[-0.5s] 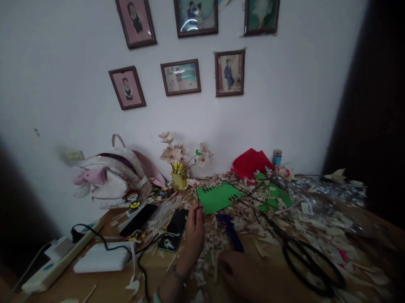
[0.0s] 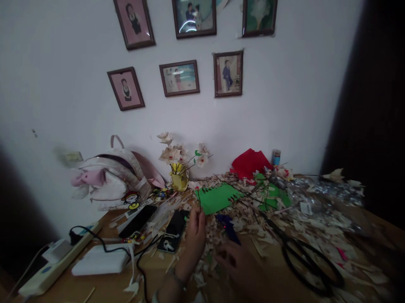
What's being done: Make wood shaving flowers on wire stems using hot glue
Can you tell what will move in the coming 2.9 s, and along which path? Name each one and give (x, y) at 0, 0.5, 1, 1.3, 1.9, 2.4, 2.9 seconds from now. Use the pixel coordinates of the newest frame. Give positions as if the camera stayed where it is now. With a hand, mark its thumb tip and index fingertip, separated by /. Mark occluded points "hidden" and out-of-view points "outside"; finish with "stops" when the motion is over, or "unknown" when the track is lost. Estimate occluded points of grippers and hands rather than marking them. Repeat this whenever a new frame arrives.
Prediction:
wood shaving flower on wire stem: (196, 186) (206, 193) (200, 188) (203, 190) (201, 190) (204, 190) (202, 187)
left hand: (203, 213)/(205, 218) (226, 228)/(220, 228) (225, 226)/(216, 226) (226, 228)/(218, 228) (224, 225)/(217, 225) (228, 229)/(221, 228) (229, 231)/(215, 227)
right hand: (219, 259)/(217, 262) (223, 241)/(220, 247) (226, 237)/(224, 236) (223, 239)/(227, 244) (227, 235)/(228, 239) (229, 232)/(228, 242) (229, 231)/(227, 239)

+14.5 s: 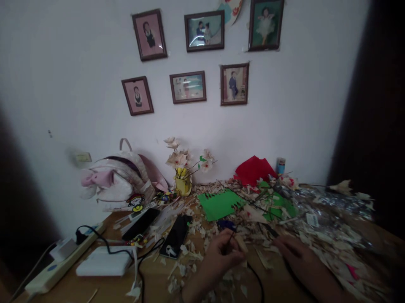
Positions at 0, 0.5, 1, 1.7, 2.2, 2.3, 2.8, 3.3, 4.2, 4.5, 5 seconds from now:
wood shaving flower on wire stem: (251, 215) (276, 242) hidden hidden hidden hidden hidden hidden (259, 226) (258, 223) (249, 214)
small pale wood shaving petal: hidden hidden hidden hidden (245, 262) (243, 258) (238, 250) (237, 247) stops
left hand: (247, 257)/(236, 256) (253, 269)/(244, 265) (237, 241)/(230, 244) (247, 260)/(232, 240) (247, 264)/(236, 243) (244, 257)/(234, 242) (237, 242)/(230, 240) (237, 238)/(231, 241) (243, 248)/(234, 242) (239, 241)/(231, 241) (238, 239)/(233, 243)
right hand: (275, 241)/(271, 247) (248, 252)/(245, 255) unknown

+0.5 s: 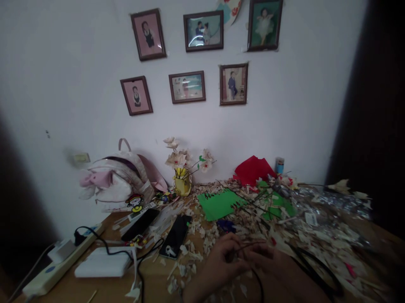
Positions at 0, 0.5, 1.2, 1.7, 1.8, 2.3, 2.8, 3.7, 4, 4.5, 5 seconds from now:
wood shaving flower on wire stem: (276, 242) hidden hidden hidden hidden hidden hidden (259, 226) (258, 224) (248, 214) (240, 205)
small pale wood shaving petal: hidden hidden hidden (245, 263) (243, 258) (238, 250) (237, 247) (239, 245) stops
left hand: (253, 269)/(244, 265) (237, 242)/(230, 244) (247, 260)/(232, 241) (247, 265)/(236, 243) (244, 258)/(234, 243) (237, 242)/(230, 240) (237, 238)/(230, 241) (243, 248)/(234, 242) (239, 241)/(231, 241) (238, 239)/(233, 243) (239, 240)/(227, 240)

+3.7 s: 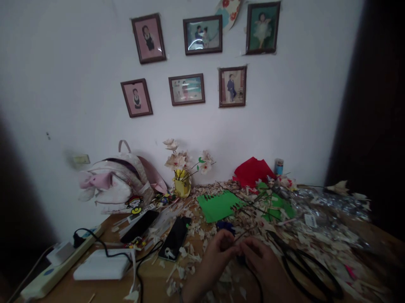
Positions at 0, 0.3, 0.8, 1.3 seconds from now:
wood shaving flower on wire stem: (258, 227) (256, 225) (247, 215) (238, 206)
left hand: (241, 250)/(233, 244) (237, 243)/(230, 243) stops

